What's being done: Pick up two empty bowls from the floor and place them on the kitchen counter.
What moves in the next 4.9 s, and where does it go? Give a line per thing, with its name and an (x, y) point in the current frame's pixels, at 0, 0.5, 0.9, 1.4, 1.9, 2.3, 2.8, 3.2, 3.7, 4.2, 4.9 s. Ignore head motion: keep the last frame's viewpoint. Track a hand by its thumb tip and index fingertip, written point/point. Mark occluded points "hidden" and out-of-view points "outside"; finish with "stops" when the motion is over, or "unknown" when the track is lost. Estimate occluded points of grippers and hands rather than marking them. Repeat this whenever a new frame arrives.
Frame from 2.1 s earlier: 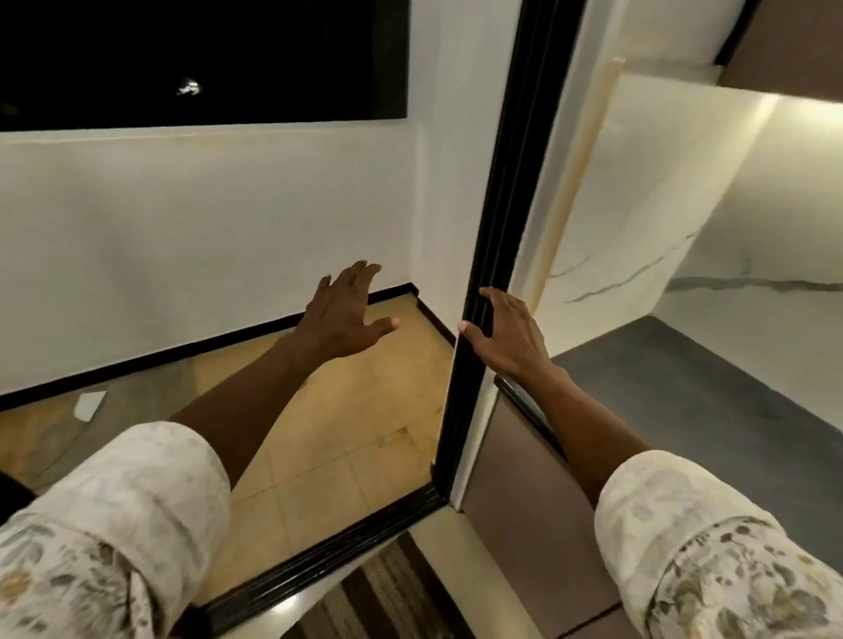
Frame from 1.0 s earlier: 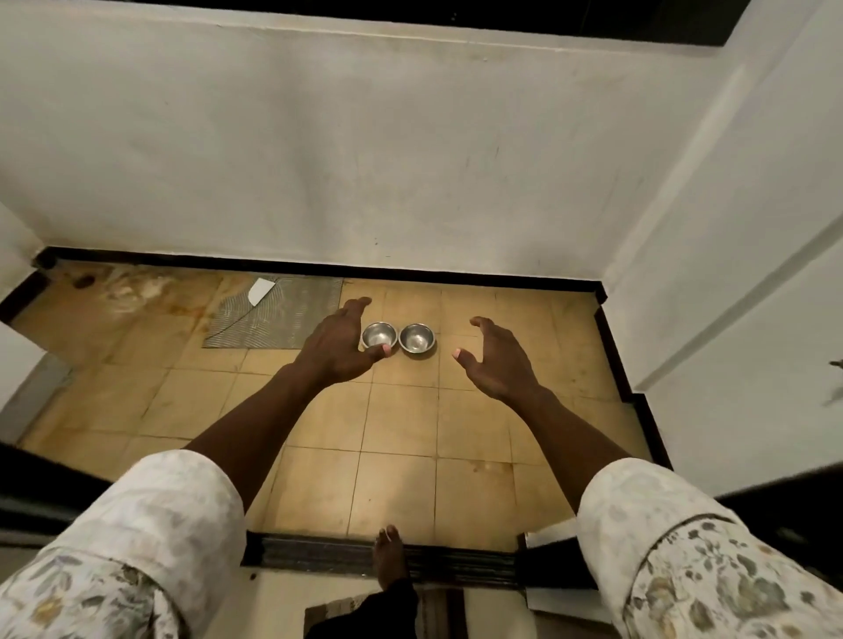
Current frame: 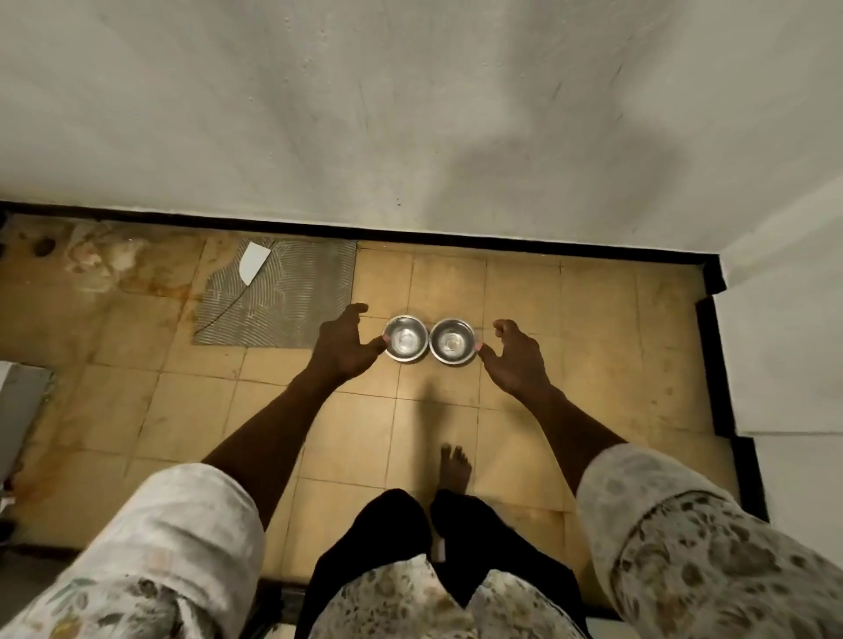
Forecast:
stainless steel bowl: (406, 339) (406, 339) (407, 338) (406, 333) (414, 320) (463, 351) (565, 548) outside outside outside hidden
stainless steel bowl: (453, 341) (453, 341) (454, 340) (462, 336) (510, 339) (566, 422) outside outside outside outside hidden
left hand: (390, 340)/(365, 311) (396, 335)/(382, 331) (399, 347)/(389, 351) (387, 353)/(384, 344) (386, 342)/(379, 326) (413, 361)/(424, 339) (518, 508)/(545, 502) outside outside outside outside
right hand: (475, 344)/(494, 326) (467, 336)/(474, 337) (468, 346)/(481, 346) (474, 356)/(480, 346) (526, 380)/(532, 358) (563, 470)/(583, 452) outside outside outside outside unknown

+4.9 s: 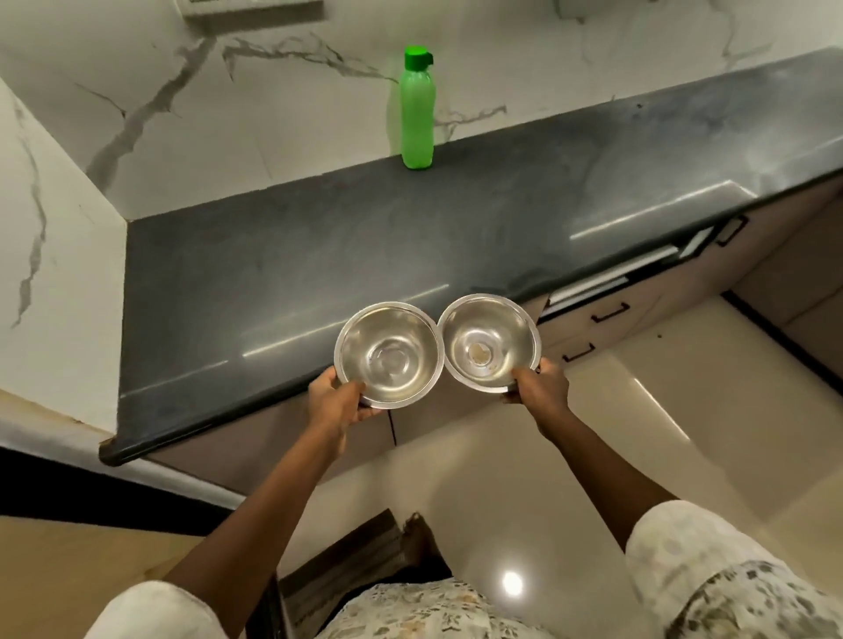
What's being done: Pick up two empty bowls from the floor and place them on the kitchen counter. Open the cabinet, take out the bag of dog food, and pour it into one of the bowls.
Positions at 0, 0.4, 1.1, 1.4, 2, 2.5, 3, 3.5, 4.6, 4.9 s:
stainless steel bowl: (390, 354) (370, 292) (367, 274) (367, 267) stops
stainless steel bowl: (489, 343) (460, 270) (444, 239) (443, 238) stops
left hand: (361, 392)/(359, 374) (359, 322)/(349, 307) (365, 294)/(352, 294) (367, 285)/(354, 290) (367, 264)/(334, 251) (399, 142)/(369, 94) outside outside outside outside
right hand: (517, 375)/(517, 373) (489, 287)/(488, 285) (471, 242)/(472, 242) (464, 239)/(469, 243) (459, 240)/(487, 213) (419, 153)/(438, 101) outside outside outside outside

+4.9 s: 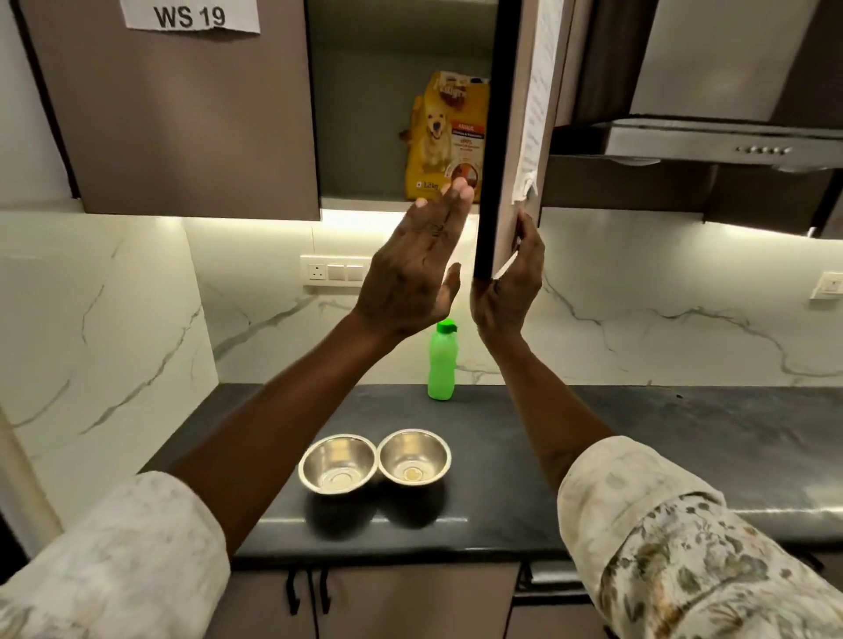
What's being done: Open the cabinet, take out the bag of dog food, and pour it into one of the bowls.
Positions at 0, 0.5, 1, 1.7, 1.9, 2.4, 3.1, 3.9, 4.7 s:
stainless steel bowl: (414, 457) (414, 457) (414, 457) (414, 457) (414, 457) (414, 457) (414, 457) (414, 457) (425, 431)
brown cabinet door with instruction sheet: (527, 132) (626, 123) (589, 215) stops
yellow dog food bag: (448, 137) (448, 137) (448, 137) (448, 137) (448, 138) (448, 137) (432, 236) (440, 339) (471, 370)
left hand: (452, 262)/(450, 196) (478, 290)/(485, 222) (456, 283)/(443, 224) (430, 181)/(407, 158) (439, 163)/(421, 162) (447, 172)/(421, 172) (436, 277)/(413, 266) (417, 394)/(421, 372) (394, 416)/(399, 417)
right hand: (483, 241)/(521, 224) (611, 260)/(607, 259) (507, 226)/(534, 218) (455, 172)/(475, 172) (462, 164)/(482, 173) (465, 164)/(481, 179) (463, 260)/(473, 266) (439, 360)/(434, 356) (477, 399)/(487, 387)

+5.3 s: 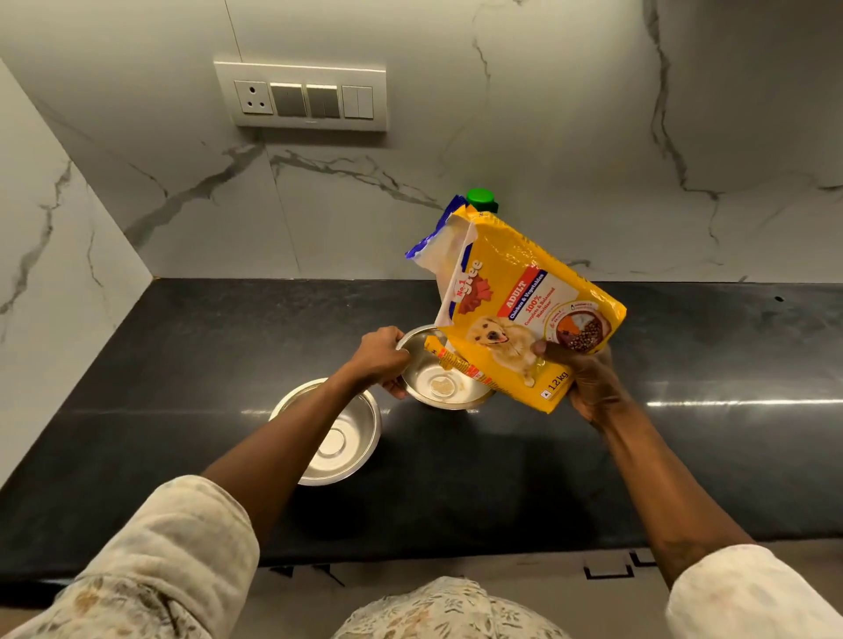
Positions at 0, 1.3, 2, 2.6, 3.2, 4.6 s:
stainless steel bowl: (443, 369) (451, 372) (456, 369) (459, 369) (461, 366) (465, 376)
yellow dog food bag: (516, 307) (518, 316) (524, 311) (538, 299) (541, 303) (547, 303)
left hand: (404, 358)/(407, 345) (411, 360)/(413, 347) (414, 357)/(415, 346) (415, 357)/(417, 345) (417, 355)/(420, 343) (423, 362)/(425, 354)
right hand: (532, 349)/(545, 309) (543, 347)/(555, 303) (553, 340)/(564, 297) (563, 332)/(573, 290) (570, 332)/(578, 288) (582, 332)/(585, 284)

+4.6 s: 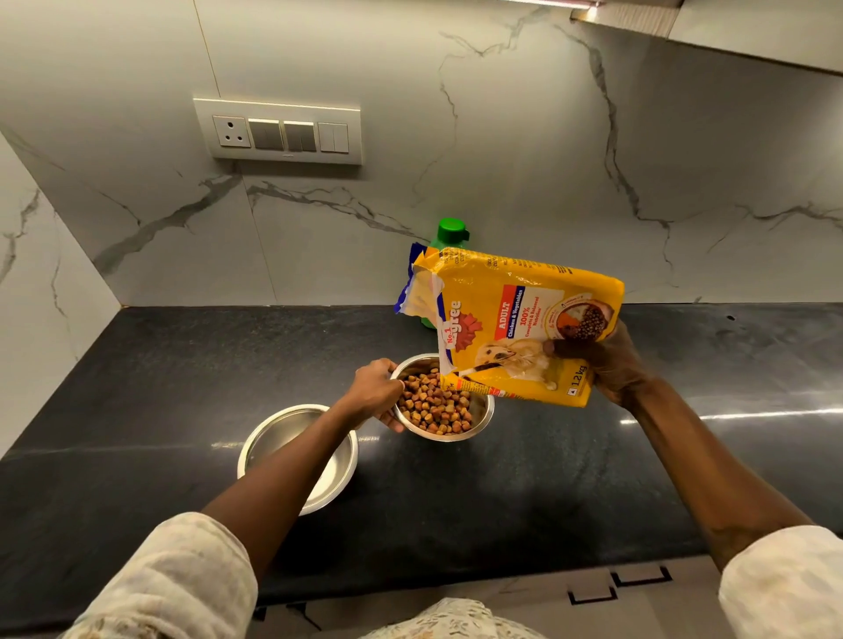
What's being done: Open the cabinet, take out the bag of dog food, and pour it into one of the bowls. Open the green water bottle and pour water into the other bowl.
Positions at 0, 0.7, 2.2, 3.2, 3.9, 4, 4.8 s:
yellow dog food bag: (516, 324) (526, 338) (475, 242) outside outside outside outside
left hand: (400, 385)/(402, 376) (401, 394)/(402, 383) (471, 359)/(446, 307) outside outside outside (401, 215)/(394, 168)
right hand: (550, 351)/(551, 306) (559, 365)/(561, 322) (499, 294)/(492, 265) outside outside outside (450, 208)/(466, 185)

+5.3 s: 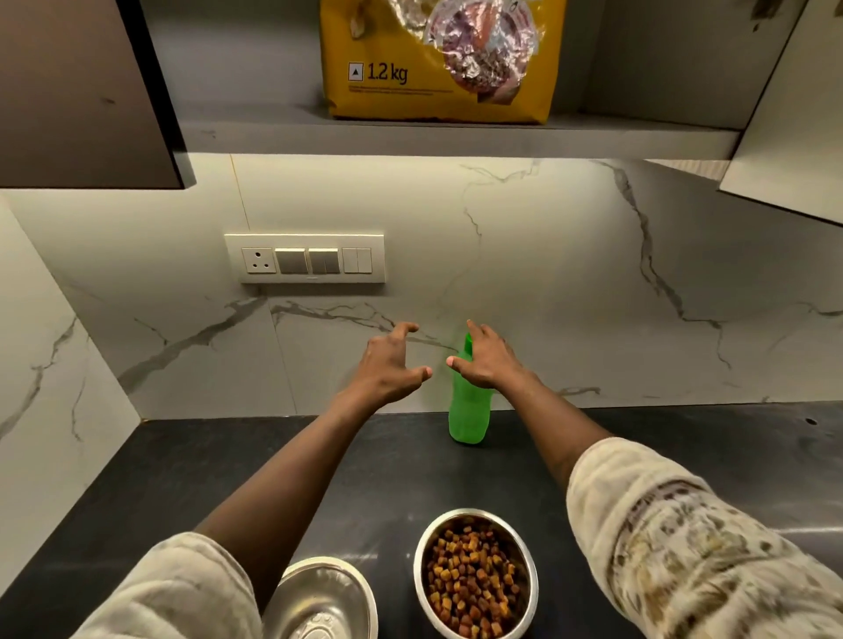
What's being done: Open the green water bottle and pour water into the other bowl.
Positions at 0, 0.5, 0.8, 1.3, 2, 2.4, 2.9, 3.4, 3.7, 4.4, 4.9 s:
green plastic water bottle: (470, 399) (468, 408) (445, 405) (315, 502) (199, 614) outside outside outside outside outside outside
green bottle cap: (477, 355) (471, 360) (457, 343) (352, 409) (251, 529) (251, 554) (299, 547) (327, 535) (337, 532) (344, 533) (344, 533)
left hand: (431, 371)/(412, 328) (453, 402)/(422, 354) (486, 420)/(424, 359) (363, 506)/(306, 421) (257, 621)/(199, 515) outside/(202, 552) outside/(199, 601) outside/(205, 611) outside/(210, 608) outside/(202, 620) outside/(185, 627)
right hand: (451, 360)/(476, 323) (466, 374)/(477, 365) (429, 350)/(451, 341) (346, 476)/(314, 387) (217, 541)/(231, 512) (218, 608)/(237, 552) (307, 581)/(259, 554) (328, 572)/(296, 535) (335, 570)/(305, 532) (344, 573)/(314, 532) (344, 574)/(314, 533)

